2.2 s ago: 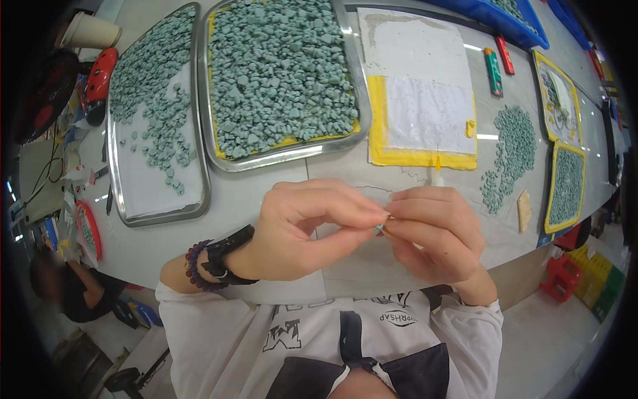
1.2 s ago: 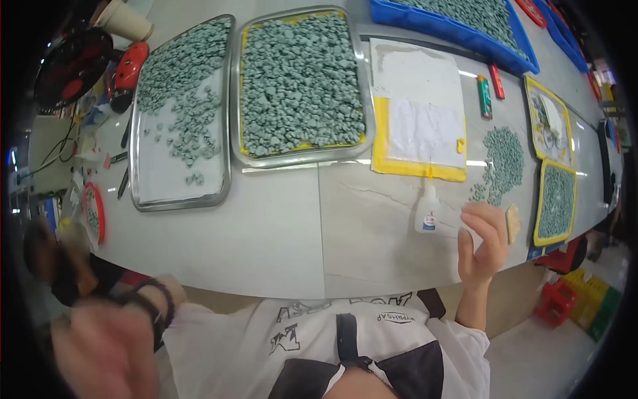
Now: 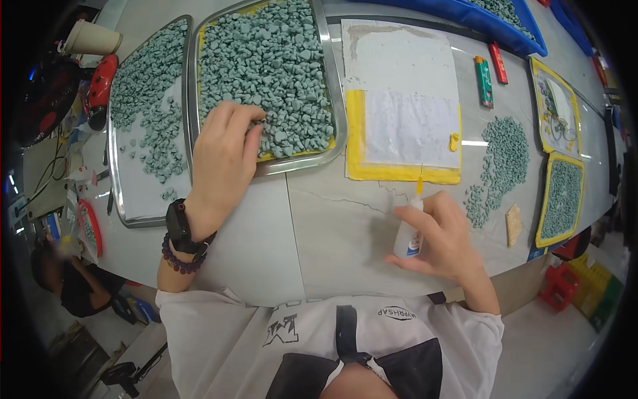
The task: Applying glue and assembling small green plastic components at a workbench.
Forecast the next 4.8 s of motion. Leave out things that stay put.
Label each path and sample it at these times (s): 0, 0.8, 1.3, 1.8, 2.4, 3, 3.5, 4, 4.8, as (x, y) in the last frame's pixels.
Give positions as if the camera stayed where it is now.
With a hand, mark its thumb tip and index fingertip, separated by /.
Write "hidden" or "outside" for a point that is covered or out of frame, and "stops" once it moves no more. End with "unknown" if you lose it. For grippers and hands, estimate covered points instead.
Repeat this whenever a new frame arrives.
white glue bottle with yellow nozzle: (410, 229) (391, 266) (377, 259) (377, 262) (401, 258) stops
small green plastic cluster: hidden (350, 227) (350, 224) (349, 229) (345, 213) (347, 216) hidden hidden (340, 214)
left hand: (256, 132)/(258, 114) (343, 236)/(357, 208) (337, 240)/(346, 212) (339, 241)/(350, 215) (335, 224)/(345, 198) (337, 228)/(347, 203) unknown
right hand: (394, 249)/(400, 208) (359, 253)/(362, 237) (362, 244)/(356, 234) (364, 251)/(353, 231) (389, 297)/(373, 234) (378, 269)/(363, 231) (384, 280)/(365, 232) (384, 279)/(367, 234) (379, 252)/(378, 219)

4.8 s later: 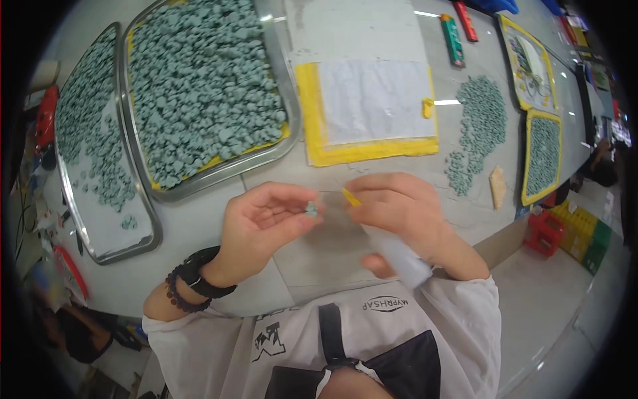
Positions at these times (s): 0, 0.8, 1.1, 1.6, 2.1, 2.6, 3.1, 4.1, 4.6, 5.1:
white glue bottle with yellow nozzle: (393, 249) (353, 188) stops
small green plastic cluster: (311, 208) (310, 209) (319, 207) (314, 209) (317, 209) (321, 211) (316, 215) (321, 229) (329, 237) hidden
left hand: (307, 224)/(313, 195) (302, 223)/(310, 195) (307, 221)/(315, 193) (307, 224)/(315, 195) (308, 223)/(316, 194) (313, 226)/(323, 197) (309, 221)/(322, 199) (308, 242)/(318, 219) (313, 245)/(324, 231) (125, 166)/(118, 150)
right hand: (363, 248)/(355, 210) (462, 164)/(464, 159) (459, 163)/(463, 157) (463, 161)/(467, 157) (446, 161)/(450, 157) (349, 218)/(340, 213) (343, 216)/(332, 213) (338, 230)/(335, 223) (346, 231)/(338, 230) (376, 227)/(375, 173)

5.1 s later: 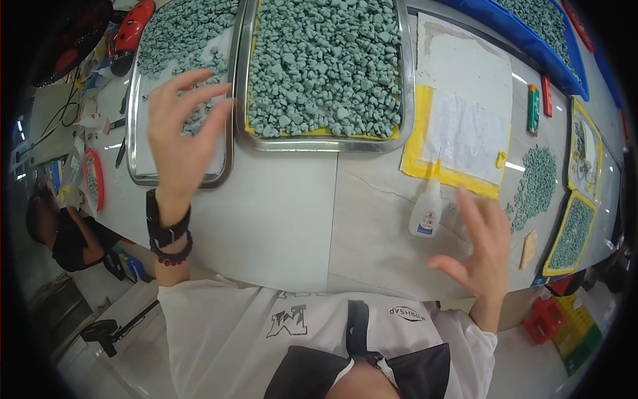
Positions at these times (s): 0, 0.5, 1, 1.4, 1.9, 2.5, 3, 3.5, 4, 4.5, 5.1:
white glue bottle with yellow nozzle: (427, 208) (481, 275) (429, 277) (430, 284) (464, 286) (457, 288) (457, 286) (455, 285) (457, 287) (442, 268) (429, 220)
small green plastic cluster: hidden hidden (404, 239) (401, 251) (395, 227) (397, 231) (397, 233) (396, 233) (396, 234) (384, 225) (389, 227)
left hand: (223, 99)/(224, 81) (286, 107)/(289, 98) (395, 238)/(413, 223) (389, 250)/(410, 238) (386, 238)/(409, 208) (380, 241)/(403, 218) (381, 244)/(402, 221) (380, 245)/(401, 222) (380, 247)/(401, 223) (375, 239)/(392, 217) (378, 242)/(399, 219)
right hand: (436, 243)/(453, 196) (435, 276)/(477, 252) (405, 260)/(410, 253) (403, 268)/(411, 270) (426, 312)/(447, 262) (456, 320)/(428, 265) (453, 316)/(426, 263) (444, 300)/(423, 261) (453, 313)/(429, 266) (424, 261)/(429, 233) (504, 221)/(509, 214)

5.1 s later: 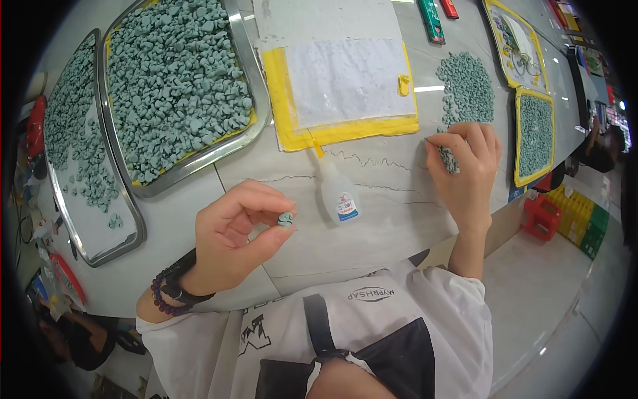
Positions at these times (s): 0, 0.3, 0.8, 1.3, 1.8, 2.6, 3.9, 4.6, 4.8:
small green plastic cluster: (286, 218) (307, 240) (293, 231) (306, 239) (302, 232) (298, 236) (294, 247) (293, 242) (308, 257)
tiny green plastic chip: hidden hidden hidden (324, 258) (309, 235) hidden hidden hidden hidden
left hand: (284, 237)/(290, 206) (301, 252)/(317, 216) (289, 246)/(305, 218) (297, 255)/(308, 224) (291, 247)/(301, 219) (285, 250)/(293, 229) (279, 256)/(283, 246) (281, 256)/(284, 246) (291, 270)/(296, 267)
right hand: (440, 152)/(440, 143) (386, 203)/(379, 200) (440, 161)/(442, 148) (354, 249)/(351, 254) (328, 231)/(316, 234) (316, 244)/(312, 234) (312, 243)/(304, 235) (312, 243)/(304, 234) (322, 259)/(313, 257)

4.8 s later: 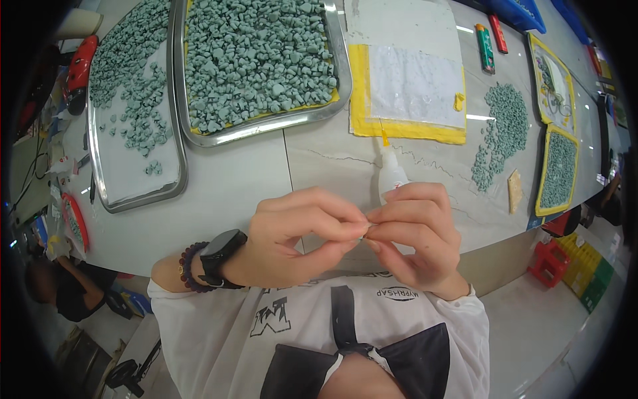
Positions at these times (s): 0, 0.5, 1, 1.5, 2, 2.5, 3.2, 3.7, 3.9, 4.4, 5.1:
white glue bottle with yellow nozzle: (392, 176) (392, 176) (392, 176) (392, 176) (392, 176) (404, 204) (450, 272) (428, 272) (419, 276) (413, 278) (415, 271)
small green plastic cluster: (365, 229) (352, 258) (342, 280) (333, 267) hidden hidden hidden hidden hidden hidden hidden
small green plastic cluster: hidden hidden hidden hidden hidden hidden (352, 213) (344, 224) stops
left hand: (343, 241)/(355, 235) (344, 277)/(359, 281) (330, 281)/(349, 272) (323, 272)/(338, 265) (152, 171)/(145, 161) (243, 103)/(251, 83) (344, 232)/(356, 190) (340, 254)/(346, 210) (338, 253)/(344, 211) (335, 252)/(345, 208) (335, 248)/(343, 206)
right hand: (373, 236)/(373, 227) (389, 301)/(396, 309) outside outside (430, 225)/(436, 184) (395, 231)/(392, 191) (462, 352)/(413, 252) (442, 335)/(379, 255) (428, 336)/(376, 254) (422, 339)/(375, 256) (424, 322)/(377, 251)

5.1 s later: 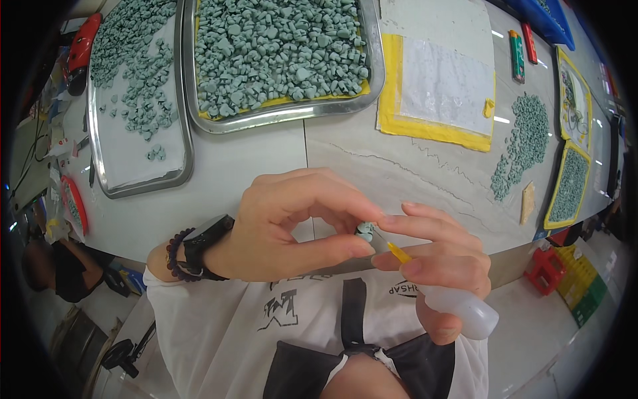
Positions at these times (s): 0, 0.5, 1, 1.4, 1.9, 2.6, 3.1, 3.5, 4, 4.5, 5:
white glue bottle with yellow nozzle: (454, 302) (427, 194) (436, 177) stops
small green plastic cluster: (365, 231) (345, 214) (351, 221) (371, 209) (369, 212) (370, 227) (370, 229) (370, 230) (371, 228) (372, 226) (370, 222)
left hand: (356, 256)/(371, 214) (339, 234)/(351, 195) (343, 237)/(360, 204) (353, 226)/(375, 192) (353, 222)/(377, 196) (348, 228)/(370, 217) (349, 232)/(369, 222) (349, 231)/(369, 216) (354, 224)/(377, 215) (352, 231)/(377, 215) (350, 225)/(376, 214)
right hand: (445, 343)/(405, 266) (434, 191)/(426, 165) (510, 150)/(513, 147) (403, 235)/(405, 230) (392, 221)/(390, 214) (386, 230)/(389, 220) (383, 230)/(390, 219) (385, 234)/(392, 222) (392, 227)/(394, 216) (384, 232)/(391, 214) (386, 228)/(391, 213)

